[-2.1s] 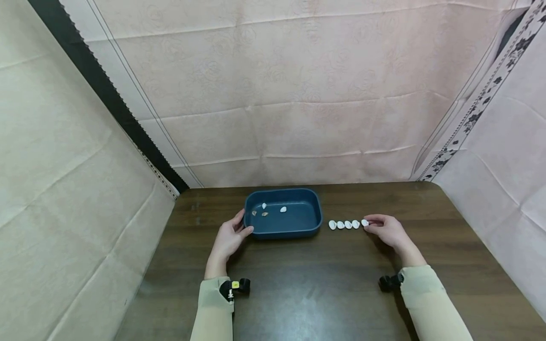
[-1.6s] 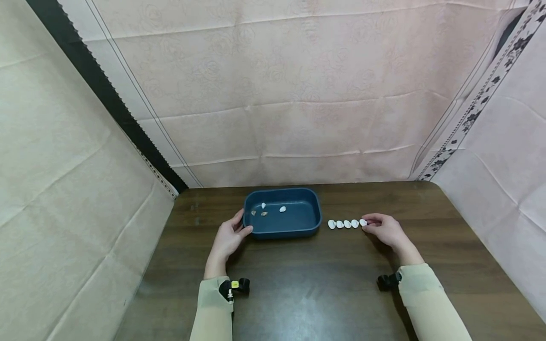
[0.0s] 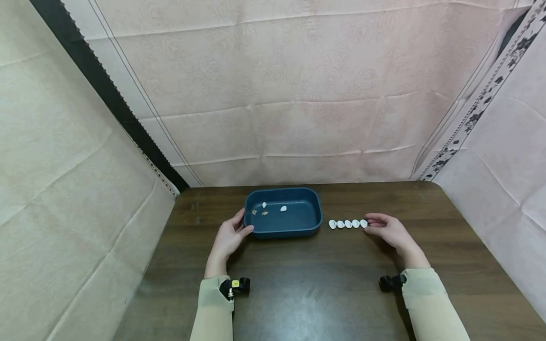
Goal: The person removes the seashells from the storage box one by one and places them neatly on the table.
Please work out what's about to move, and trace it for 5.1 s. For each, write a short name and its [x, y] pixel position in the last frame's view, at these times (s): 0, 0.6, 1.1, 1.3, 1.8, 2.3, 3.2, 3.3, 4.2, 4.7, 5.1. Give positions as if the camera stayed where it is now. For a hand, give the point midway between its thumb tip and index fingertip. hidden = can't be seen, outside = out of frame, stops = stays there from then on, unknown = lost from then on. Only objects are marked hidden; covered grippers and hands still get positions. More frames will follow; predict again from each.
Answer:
right hand: [363, 222] [365, 211] [344, 203] [330, 201] [304, 203] [292, 203] [284, 207] stops

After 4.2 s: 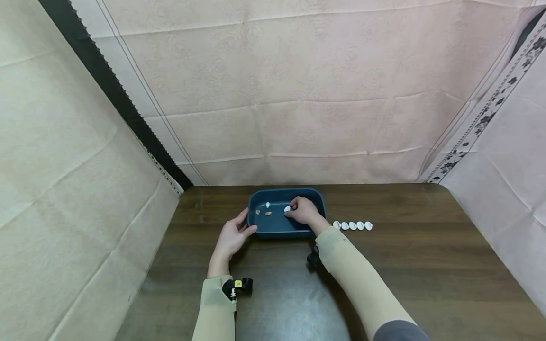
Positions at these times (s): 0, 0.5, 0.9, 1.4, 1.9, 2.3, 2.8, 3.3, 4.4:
white seashell: [288, 209] [287, 209] [287, 209] [287, 208] [286, 208] [286, 209] [286, 207] [292, 199] [363, 214]
right hand: [286, 209] [286, 210] [286, 210] [285, 209] [285, 210] [284, 209] [283, 208] [289, 200] [361, 215]

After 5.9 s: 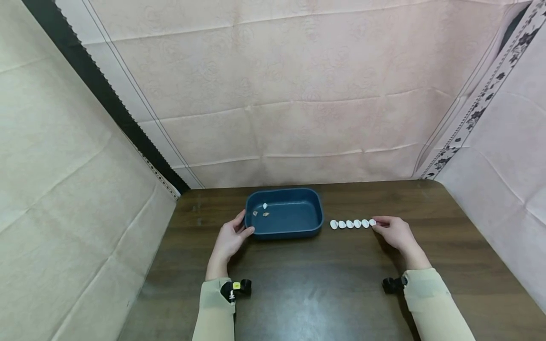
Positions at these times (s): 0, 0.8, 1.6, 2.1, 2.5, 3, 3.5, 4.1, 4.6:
right hand: [370, 224] [371, 224] [372, 222] [376, 217] [369, 204] [335, 199] [287, 209] [265, 213] [263, 215]

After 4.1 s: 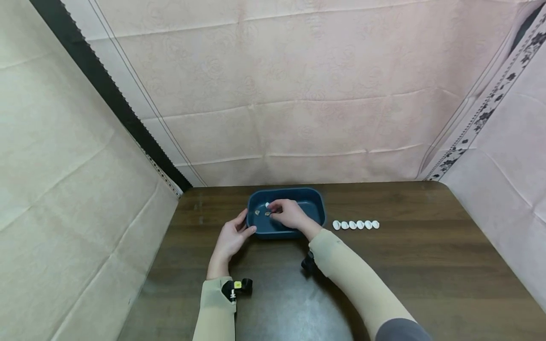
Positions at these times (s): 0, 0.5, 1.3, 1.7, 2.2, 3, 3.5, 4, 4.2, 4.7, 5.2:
small brown and white seashell: [267, 214] [267, 214] [269, 216] [270, 215] [270, 214] [272, 213] [272, 211] [272, 212] [272, 211] [273, 207] [299, 201]
right hand: [267, 212] [265, 215] [265, 218] [266, 216] [265, 213] [268, 213] [268, 213] [268, 212] [268, 211] [270, 208] [297, 202]

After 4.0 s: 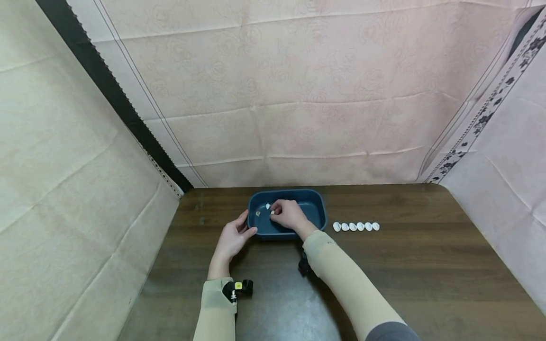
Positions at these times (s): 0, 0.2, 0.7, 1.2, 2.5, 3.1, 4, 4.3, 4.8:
small brown and white seashell: [273, 213] [273, 212] [274, 208] [300, 202] [386, 226] stops
right hand: [269, 213] [269, 212] [271, 209] [297, 203] [383, 226] [381, 226] [380, 226] [380, 225] [383, 220]

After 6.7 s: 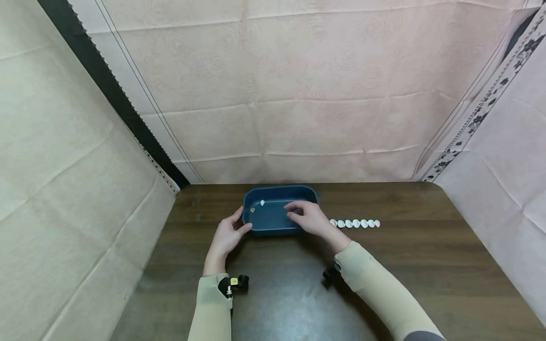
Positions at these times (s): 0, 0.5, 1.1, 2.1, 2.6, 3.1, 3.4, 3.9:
right hand: [285, 210] [272, 206] [264, 204] [261, 208] stops

